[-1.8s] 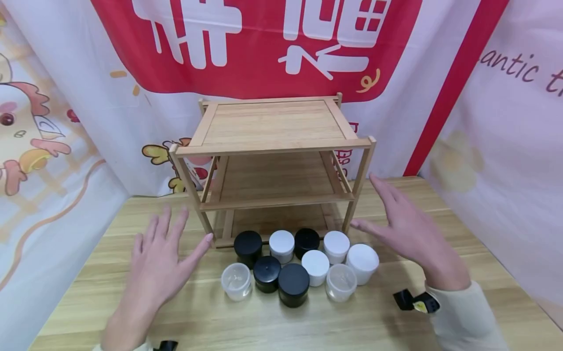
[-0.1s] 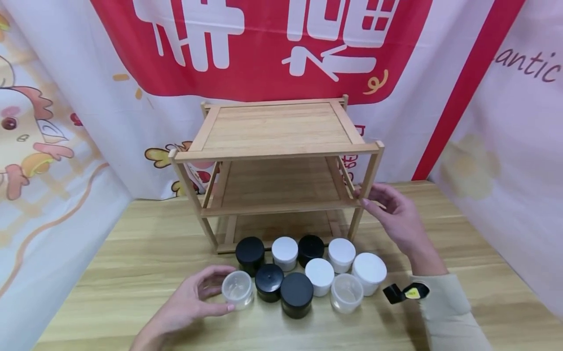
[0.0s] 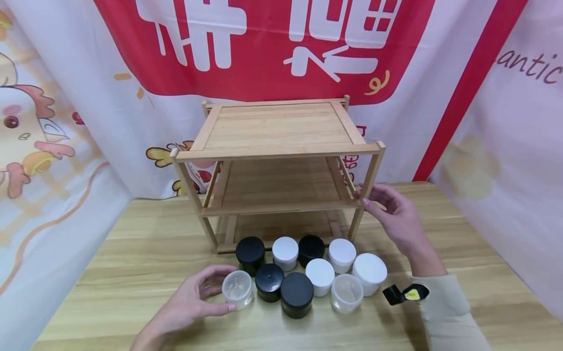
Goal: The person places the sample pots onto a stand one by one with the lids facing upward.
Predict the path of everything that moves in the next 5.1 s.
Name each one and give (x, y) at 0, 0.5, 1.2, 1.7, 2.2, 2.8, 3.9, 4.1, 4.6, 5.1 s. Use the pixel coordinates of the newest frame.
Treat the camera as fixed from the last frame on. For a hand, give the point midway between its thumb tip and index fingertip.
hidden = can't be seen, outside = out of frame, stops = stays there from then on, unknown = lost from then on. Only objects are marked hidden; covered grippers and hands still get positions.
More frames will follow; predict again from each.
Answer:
clear plastic sample pot: (238, 290) (239, 288) (237, 288) (237, 288) (238, 288) (238, 288) (187, 178) (201, 144) (258, 108) (286, 116)
left hand: (232, 286) (233, 286) (232, 285) (233, 286) (232, 285) (233, 286) (180, 170) (197, 133) (254, 97) (282, 104)

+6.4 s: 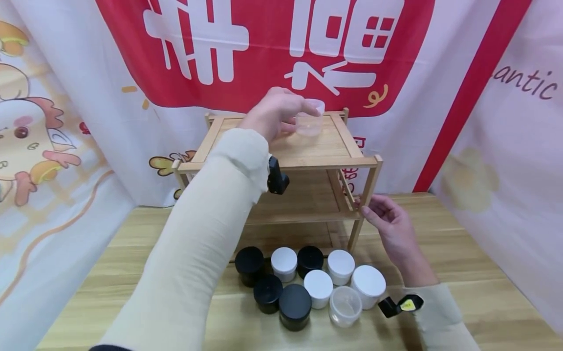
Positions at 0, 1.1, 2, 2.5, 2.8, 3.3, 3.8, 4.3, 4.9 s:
clear plastic sample pot: (310, 118) (320, 114) (324, 110) stops
left hand: (304, 105) (314, 103) (317, 100) (311, 84) (308, 69) (287, 83) (246, 171) (231, 249) (244, 256)

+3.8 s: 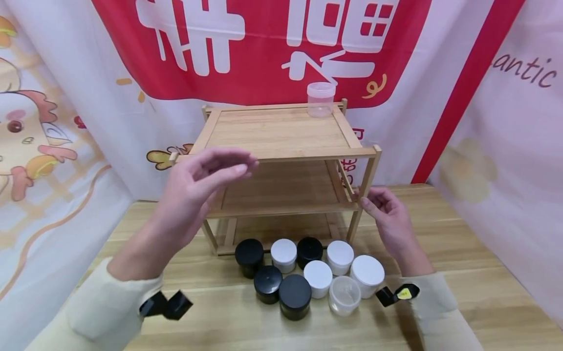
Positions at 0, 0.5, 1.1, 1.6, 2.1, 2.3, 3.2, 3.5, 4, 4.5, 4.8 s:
left hand: (244, 163) (230, 241) (244, 248) stops

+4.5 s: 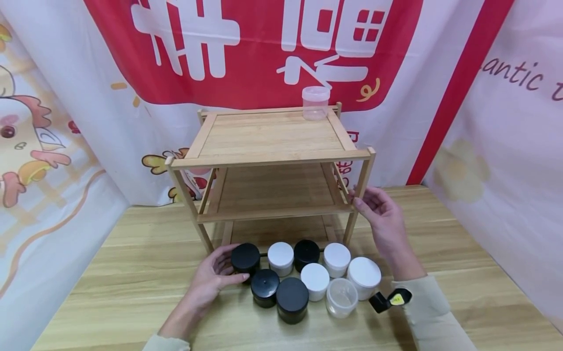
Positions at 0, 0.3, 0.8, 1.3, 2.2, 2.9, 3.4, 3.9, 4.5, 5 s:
tall matte black sample pot: (246, 261) (247, 258) (224, 232) (220, 191) (245, 126) (276, 116) (281, 121) (288, 122) (310, 115) (315, 112)
left hand: (240, 258) (241, 255) (218, 229) (210, 186) (238, 113) (269, 103) (274, 108) (281, 110) (302, 104) (308, 103)

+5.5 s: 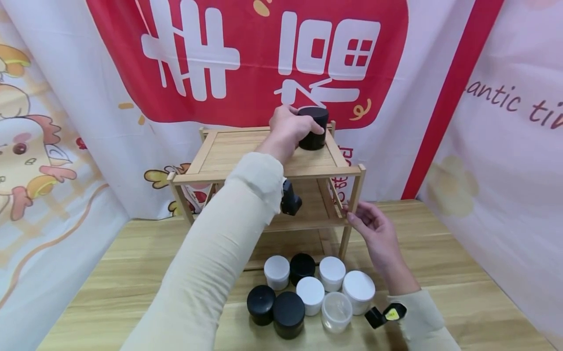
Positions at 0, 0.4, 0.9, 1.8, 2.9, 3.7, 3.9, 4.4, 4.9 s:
left hand: (305, 122) (307, 121) (307, 123) (277, 125) (258, 225) (251, 298) (257, 300) (260, 302) (253, 299)

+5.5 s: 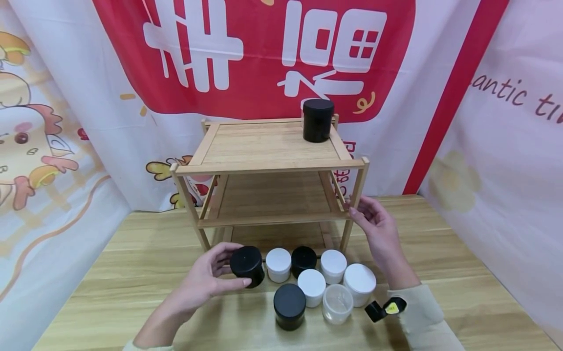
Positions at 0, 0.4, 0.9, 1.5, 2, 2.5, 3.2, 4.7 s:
short glossy black sample pot: (247, 266) (244, 239) (238, 208) (243, 164) (260, 140) (274, 139) (289, 139) (321, 137)
left hand: (244, 263) (241, 236) (234, 205) (239, 155) (255, 131) (269, 132) (284, 129) (315, 129)

